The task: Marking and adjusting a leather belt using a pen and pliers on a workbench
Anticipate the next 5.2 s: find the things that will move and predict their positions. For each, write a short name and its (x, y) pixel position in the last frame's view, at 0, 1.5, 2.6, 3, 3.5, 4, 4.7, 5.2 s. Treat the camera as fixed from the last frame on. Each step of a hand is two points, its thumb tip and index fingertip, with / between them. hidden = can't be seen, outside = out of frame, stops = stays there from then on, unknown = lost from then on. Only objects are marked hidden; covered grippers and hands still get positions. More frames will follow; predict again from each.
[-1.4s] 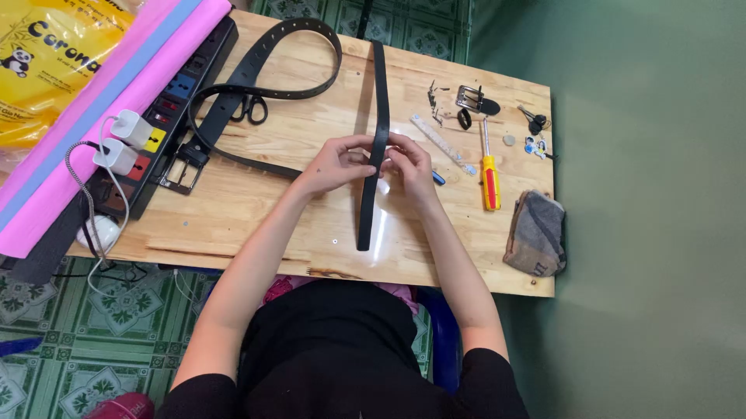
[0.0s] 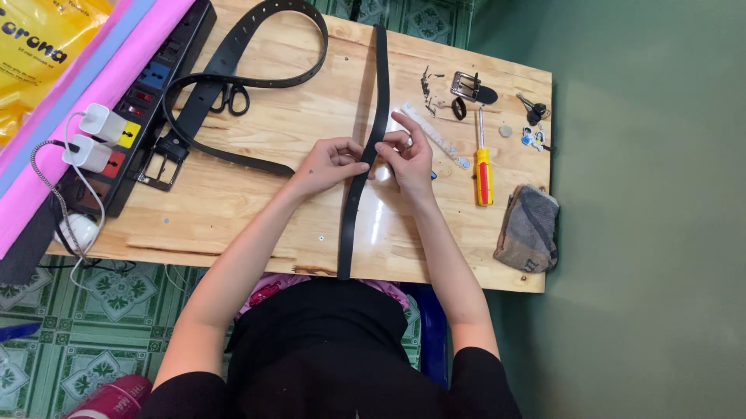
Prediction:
plain black leather strap: (371, 151) (346, 136) (345, 138) (343, 138) (344, 137) (344, 135) stops
yellow and red screwdriver: (483, 164) (483, 164) (483, 164) (486, 172) (484, 171) (474, 165) (409, 166) (406, 170)
left hand: (368, 171)/(368, 157) (344, 130)/(347, 129) (342, 128)/(348, 126) (342, 128)/(348, 127) (342, 128)/(349, 126) (342, 127)/(349, 127) (346, 130)/(351, 125) (346, 134)/(345, 124)
right hand: (377, 146)/(396, 114) (464, 135)/(464, 128) (397, 154)/(412, 148) (467, 137)/(480, 126) (471, 143)/(472, 139) (460, 122)/(458, 110) (383, 148)/(366, 140) (381, 155)/(361, 140)

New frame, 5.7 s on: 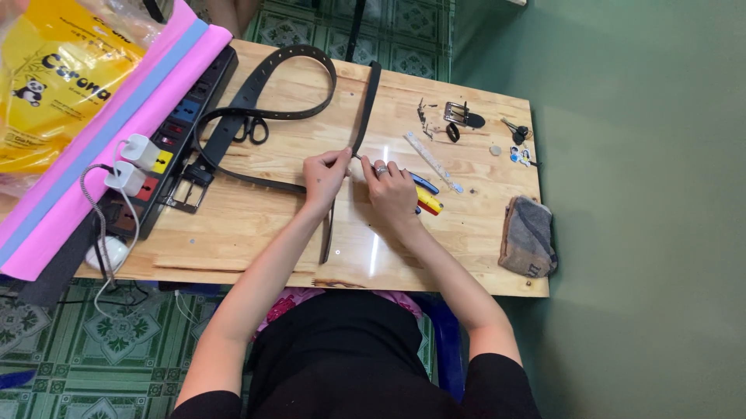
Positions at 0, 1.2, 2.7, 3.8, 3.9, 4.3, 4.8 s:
plain black leather strap: (351, 156) (351, 156) (349, 159) (334, 151) (333, 152) (342, 152) (362, 156)
yellow and red screwdriver: (403, 187) (408, 181) (486, 184) (483, 190) stops
left hand: (348, 151)/(352, 153) (351, 157)/(352, 150) (356, 152)/(352, 149) (331, 140)/(331, 136) (331, 137)/(331, 137) (343, 144)/(351, 144) (364, 152)/(369, 153)
right hand: (374, 176)/(364, 161) (365, 166)/(361, 161) (475, 148)/(473, 144) (423, 158)/(434, 169) (416, 163)/(427, 176) (395, 188)/(415, 184) (402, 176)/(405, 168)

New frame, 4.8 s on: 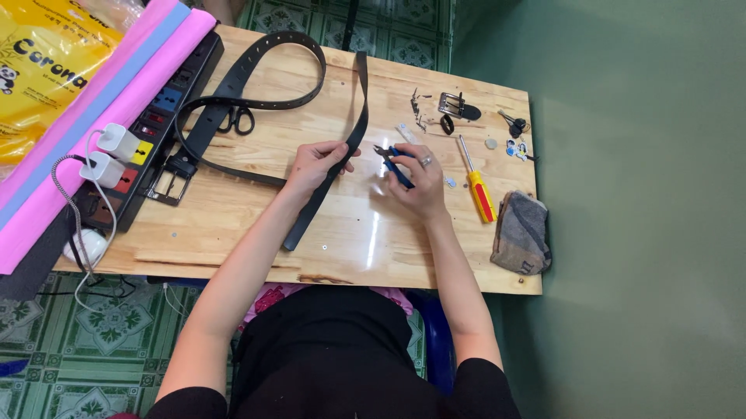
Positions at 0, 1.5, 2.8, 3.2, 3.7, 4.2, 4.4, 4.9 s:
blue-handled cutting pliers: (395, 163) (368, 181) stops
left hand: (350, 144)/(356, 145) (356, 159)/(356, 147) (344, 153)/(340, 157) (343, 154)/(341, 154) (344, 155)/(342, 154) (346, 156)/(344, 154) (346, 153)/(345, 151) (345, 151)/(350, 153)
right hand: (390, 168)/(392, 160) (375, 169)/(381, 162) stops

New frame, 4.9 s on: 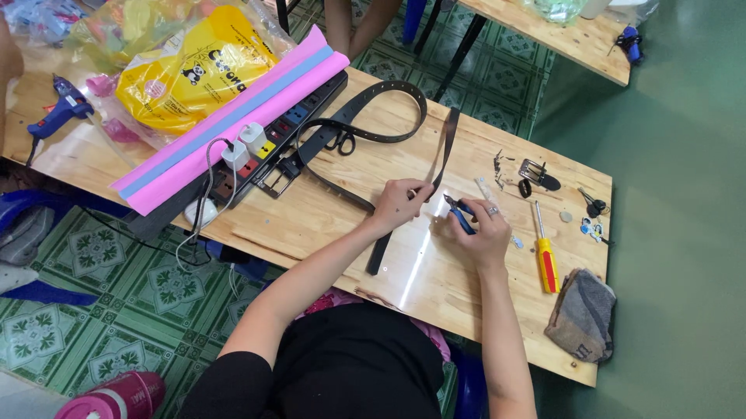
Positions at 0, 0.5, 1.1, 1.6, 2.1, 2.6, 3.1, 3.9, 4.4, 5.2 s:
blue-handled cutting pliers: (460, 212) (463, 212) (460, 213) (456, 215) (456, 215) (457, 214) (458, 213) (475, 197) (502, 196) (499, 201)
right hand: (450, 211)/(462, 200) (453, 213)/(464, 201) (450, 216)/(460, 203) (448, 216)/(456, 204) (447, 217)/(456, 204) (448, 217)/(458, 205) (450, 220)/(459, 199) (481, 200)/(480, 213) (482, 201)/(496, 207) (486, 203)/(492, 208)

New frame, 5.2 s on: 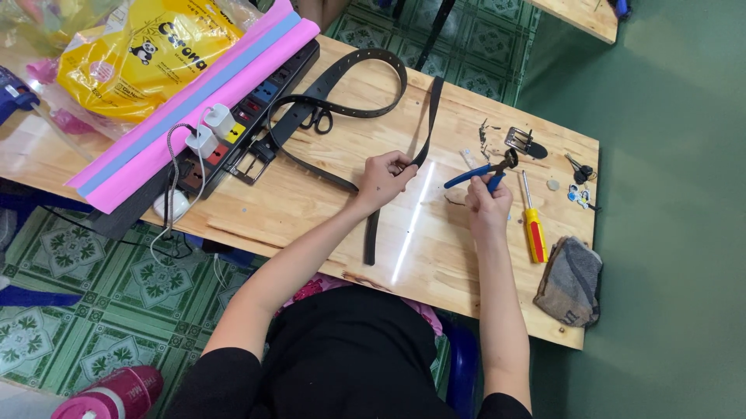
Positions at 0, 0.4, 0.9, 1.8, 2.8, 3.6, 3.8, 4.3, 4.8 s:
plain black leather strap: (415, 164) (415, 165) (408, 162) (411, 162) (412, 164) (417, 168) (423, 171) stops
blue-handled cutting pliers: (486, 173) (486, 176) (463, 176) (459, 178) (449, 177) (460, 187) stops
left hand: (414, 169)/(413, 166) (414, 170)/(414, 167) (410, 164)/(404, 163) (412, 166)/(415, 158) (416, 158)/(417, 157) (420, 160)/(421, 166) (422, 165)/(423, 171) (424, 176)/(425, 176) (418, 171)/(421, 176)
right hand: (472, 176)/(479, 181) (472, 176)/(478, 180) (466, 176)/(460, 178) (462, 178)/(456, 180) (458, 184)/(445, 181) (464, 180)/(461, 175) (458, 180)/(457, 175) stops

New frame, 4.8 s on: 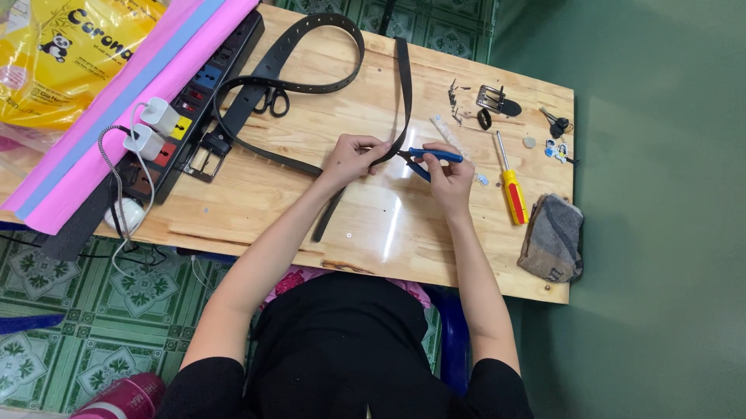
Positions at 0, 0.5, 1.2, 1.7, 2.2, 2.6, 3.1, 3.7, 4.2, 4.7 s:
plain black leather strap: (394, 148) (392, 148) (390, 146) (390, 145) (387, 142) (384, 141) (379, 142) (363, 143) (366, 147) (368, 149)
blue-handled cutting pliers: (424, 159) (420, 161) (418, 164) (415, 170) (414, 172) (420, 168) (421, 166) (429, 158) (421, 159) (421, 159)
left hand: (386, 146)/(390, 151) (387, 146)/(390, 149) (385, 142)/(391, 146) (383, 140)/(391, 145) (383, 136)/(388, 142) (385, 143)/(384, 142) (380, 146)/(379, 142) (386, 144)/(373, 113) (394, 155)/(377, 111) (395, 156)/(381, 114)
right hand: (424, 149)/(421, 145) (420, 153)/(418, 148) (416, 160)/(418, 154) (409, 165)/(410, 159) (406, 171)/(408, 164) (412, 167)/(416, 161) (414, 164)/(417, 158) (438, 151)/(434, 146) (434, 148)/(429, 144) (432, 147)/(427, 143)

